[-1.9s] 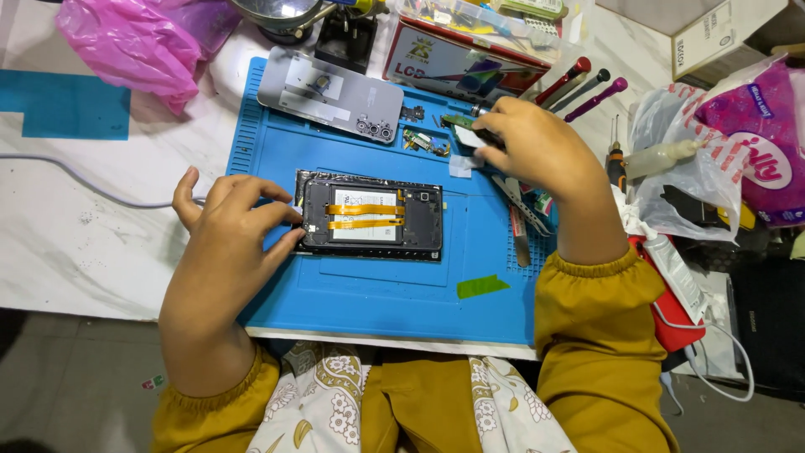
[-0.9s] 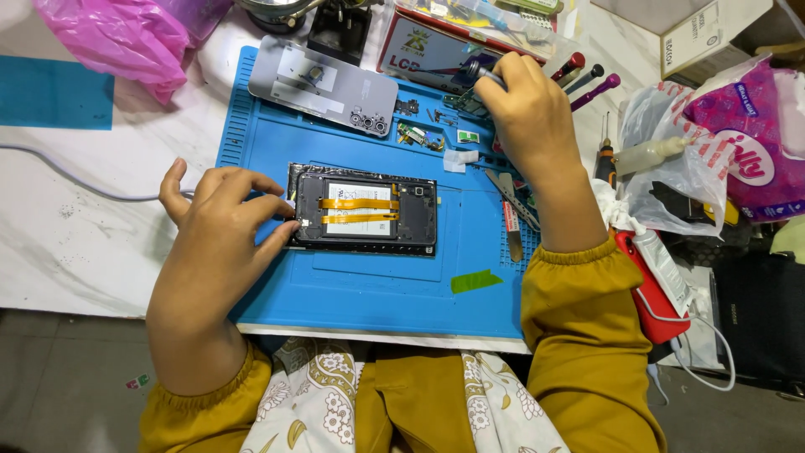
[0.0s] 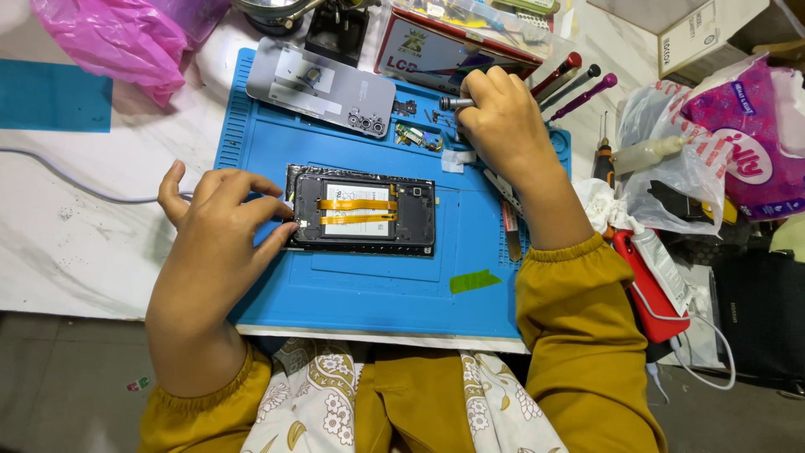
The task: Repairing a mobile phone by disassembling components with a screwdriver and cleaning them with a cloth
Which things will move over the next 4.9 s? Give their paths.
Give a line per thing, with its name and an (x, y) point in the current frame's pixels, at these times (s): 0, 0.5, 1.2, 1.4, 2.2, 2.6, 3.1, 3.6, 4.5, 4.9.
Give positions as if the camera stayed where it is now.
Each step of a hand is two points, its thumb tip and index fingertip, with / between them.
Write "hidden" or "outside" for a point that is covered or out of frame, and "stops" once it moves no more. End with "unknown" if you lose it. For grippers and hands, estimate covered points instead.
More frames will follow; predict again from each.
grey precision screwdriver: (459, 103) (460, 102) (453, 104) (456, 98) (440, 98) (460, 103) (401, 218) (444, 197) (446, 256) (451, 254)
left hand: (291, 228)/(287, 222) (292, 227)/(287, 221) (294, 226)/(288, 221) (293, 227)/(288, 221) (292, 226)/(287, 222) (303, 214)/(300, 210) (350, 240)/(347, 233) (344, 244)/(343, 241) (343, 257)/(349, 253) (344, 256)/(347, 252)
right hand: (469, 110)/(480, 116) (472, 108)/(475, 102) (445, 109)/(464, 104) (441, 105)/(464, 101) (440, 95)/(453, 108) (415, 149)/(413, 144) (357, 224)/(348, 230) (414, 210)/(398, 155) (411, 256)/(521, 264) (414, 256)/(526, 265)

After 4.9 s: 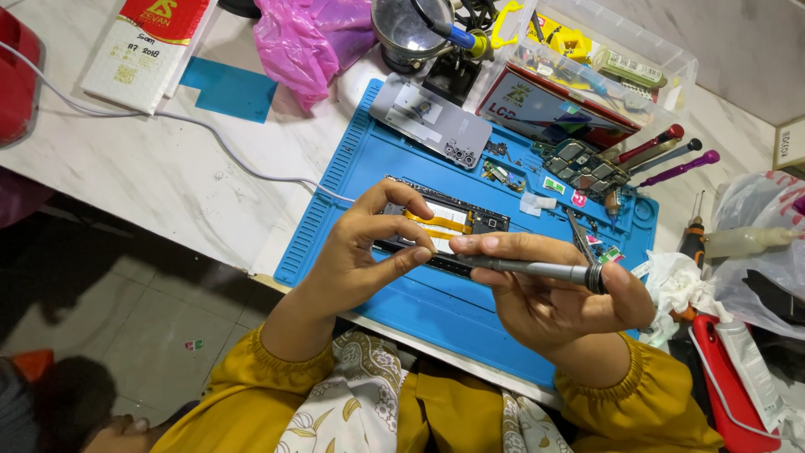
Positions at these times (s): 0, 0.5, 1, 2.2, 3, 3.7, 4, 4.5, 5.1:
grey precision screwdriver: (526, 267) (521, 255) (516, 253) (523, 258) (509, 256) (508, 258) (508, 260) (507, 252) (506, 246)
left hand: (428, 251)/(430, 249) (431, 250)/(428, 246) (429, 245)/(424, 243) (424, 226)/(412, 230) (433, 249)/(433, 239) (430, 248)/(428, 247) (430, 249)/(428, 248) (432, 250)/(428, 248) (429, 246)/(436, 242)
right hand: (488, 267)/(599, 284) (480, 258)/(592, 259) (474, 259)/(582, 258) (486, 254)/(592, 276) (473, 258)/(573, 268) (473, 262)/(571, 274) (472, 264)/(568, 276) (468, 260)/(573, 258) (468, 253)/(572, 248)

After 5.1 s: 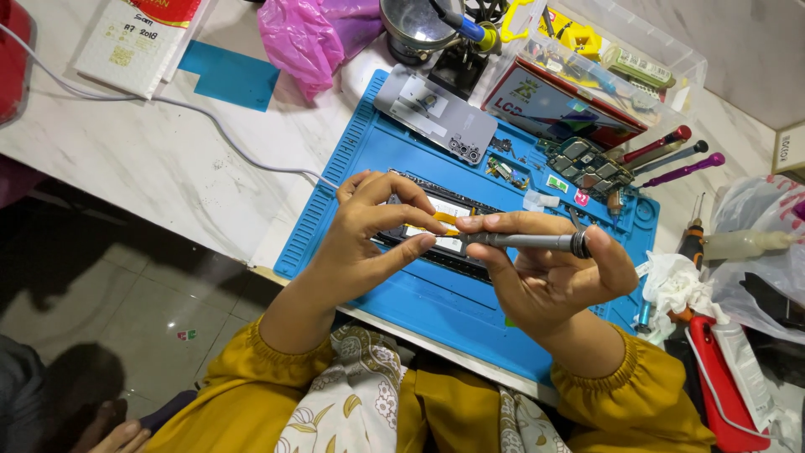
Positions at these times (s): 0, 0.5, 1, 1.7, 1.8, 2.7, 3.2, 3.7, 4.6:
grey precision screwdriver: (518, 240) (485, 201) (432, 180) (416, 183) (413, 190) (408, 205) hidden hidden (399, 205)
left hand: (436, 239)/(443, 235) (329, 199)/(343, 199) (313, 205)/(329, 205) (319, 206)/(335, 208) (321, 207)/(336, 208) (343, 193)/(336, 196) (427, 202)/(422, 170) (411, 197)/(403, 195) (417, 202)/(406, 203)
right hand: (476, 247)/(589, 244) (451, 211)/(525, 177) (412, 196)/(446, 153) (418, 192)/(430, 156) (415, 195)/(424, 164) (409, 200)/(411, 176) (405, 208)/(411, 189) (394, 202)/(399, 180) outside

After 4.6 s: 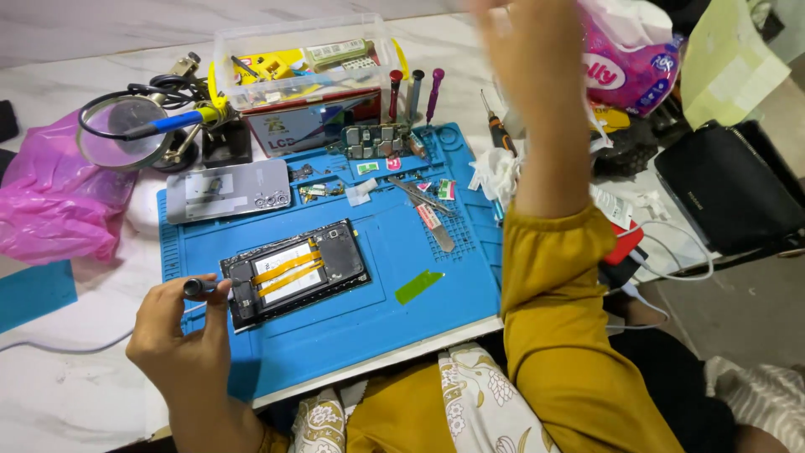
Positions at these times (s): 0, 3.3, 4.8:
grey precision screwdriver: (205, 291) hidden (184, 315)
white tissue: hidden outside (379, 106)
right hand: (474, 15)/outside outside (343, 234)/(341, 239)

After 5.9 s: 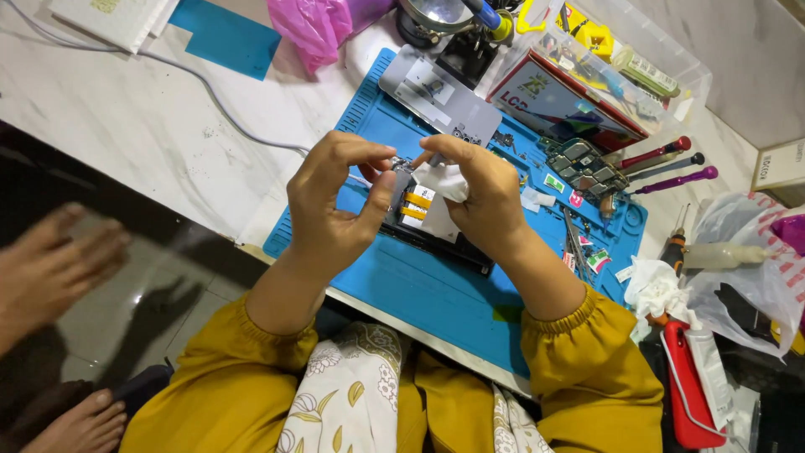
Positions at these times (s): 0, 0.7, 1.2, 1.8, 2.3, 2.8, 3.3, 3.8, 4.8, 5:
grey precision screwdriver: (413, 164) (468, 152) (709, 132) (656, 125) (598, 93) (491, 124) (491, 116) (525, 115) (535, 127) (556, 110)
white tissue: (443, 195) (460, 190) (731, 180) (620, 165) (573, 138) (499, 144) (494, 134) (536, 133) (542, 143) (569, 130)
silver phone back cover: (440, 98) (440, 98) (440, 98) (440, 98) (440, 98) (440, 98) (439, 96) (472, 96) (479, 114) (472, 109)
left hand: (392, 167)/(398, 154) (381, 171)/(387, 168) (381, 178)/(387, 182) (392, 177)/(396, 174) (392, 177)/(399, 176) stops
right hand: (428, 167)/(418, 144) (447, 161)/(472, 127) (766, 135)/(757, 133) (609, 142)/(656, 112) (566, 123)/(596, 72) (512, 148)/(502, 127) (464, 152)/(497, 119) (500, 143)/(534, 120) (517, 158)/(549, 133) (558, 126)/(568, 114)

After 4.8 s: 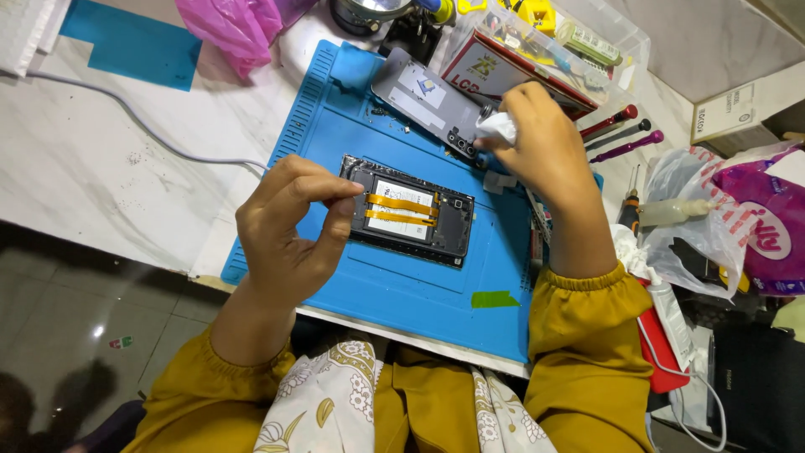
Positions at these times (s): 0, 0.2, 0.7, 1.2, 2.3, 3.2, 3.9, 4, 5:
grey precision screwdriver: (488, 112) (507, 94) (529, 98) (361, 121) (521, 95) (479, 110) (447, 115) (435, 121) (433, 125)
white tissue: (497, 128) (522, 114) (534, 141) (338, 213) (399, 239) (326, 361) (260, 199) (265, 199) (278, 209)
left hand: (345, 196)/(355, 191) (346, 195)/(356, 191) (356, 196)/(363, 190) (349, 233)/(326, 180) (342, 217)/(322, 209) (294, 398)/(369, 381) (245, 190)/(232, 178) (251, 198)/(236, 181) (263, 198)/(250, 187)
right hand: (474, 146)/(502, 117) (510, 111)/(519, 98) (543, 103)/(549, 97) (323, 255)/(338, 148) (506, 92)/(518, 86) (490, 111)/(490, 109) (437, 114)/(462, 106) (430, 119)/(448, 114) (429, 122)/(441, 121)

